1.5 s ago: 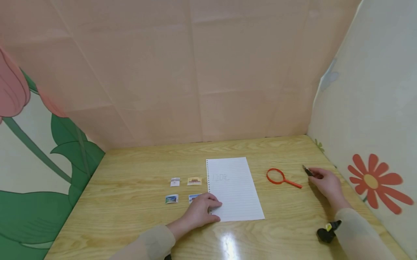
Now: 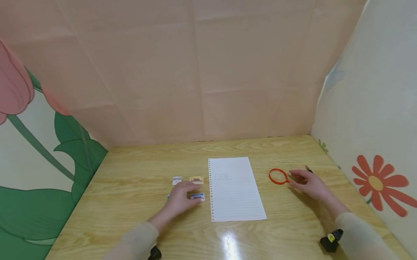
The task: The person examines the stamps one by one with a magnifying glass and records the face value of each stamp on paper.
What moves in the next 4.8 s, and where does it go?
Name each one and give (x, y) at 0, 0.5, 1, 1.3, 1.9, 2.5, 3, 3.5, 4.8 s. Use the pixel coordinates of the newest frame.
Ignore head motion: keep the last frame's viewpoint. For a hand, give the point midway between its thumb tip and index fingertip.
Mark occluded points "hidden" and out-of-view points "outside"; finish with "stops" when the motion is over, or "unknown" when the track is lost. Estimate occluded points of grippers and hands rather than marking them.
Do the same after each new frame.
red magnifying glass: (285, 179) (285, 179) (285, 179) (284, 179) (285, 179) (249, 181) (217, 190) (204, 195) (202, 194)
left hand: (209, 194) (205, 197) (203, 198) (203, 197) (202, 197) (201, 197) (201, 198) stops
right hand: (298, 178) (298, 181) (298, 182) (298, 182) (297, 182) (263, 183) (230, 190) (217, 194) (215, 194)

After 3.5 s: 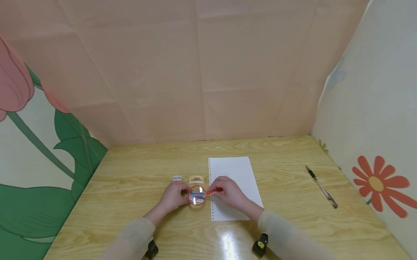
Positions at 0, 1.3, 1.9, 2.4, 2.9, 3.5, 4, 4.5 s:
red magnifying glass: (204, 194) (203, 193) (216, 190) (262, 179) (284, 174) stops
right hand: (217, 193) (216, 194) (230, 190) (275, 181) (297, 178) (299, 176) (298, 176) (306, 173)

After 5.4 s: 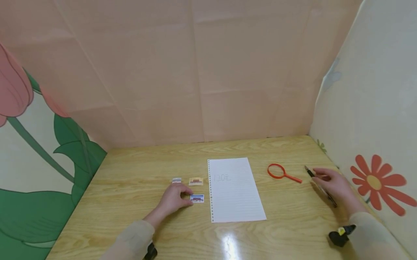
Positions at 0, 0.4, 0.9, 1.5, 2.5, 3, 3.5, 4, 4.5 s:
black pen: (321, 186) (321, 186) (321, 186) (319, 186) (298, 185) (276, 189) (263, 189) (263, 180) (262, 165)
left hand: (201, 199) (201, 199) (201, 199) (201, 199) (208, 198) (229, 203) (238, 205) stops
right hand: (321, 174) (320, 175) (320, 176) (321, 177) (297, 177) (274, 179) (262, 179) (259, 172) (255, 166)

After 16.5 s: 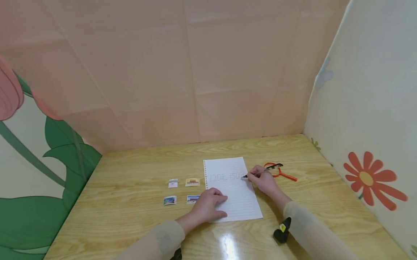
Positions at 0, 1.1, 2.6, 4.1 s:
black pen: (262, 171) (271, 174) (305, 180) (314, 182)
right hand: (257, 176) (262, 174) (303, 167) (315, 172)

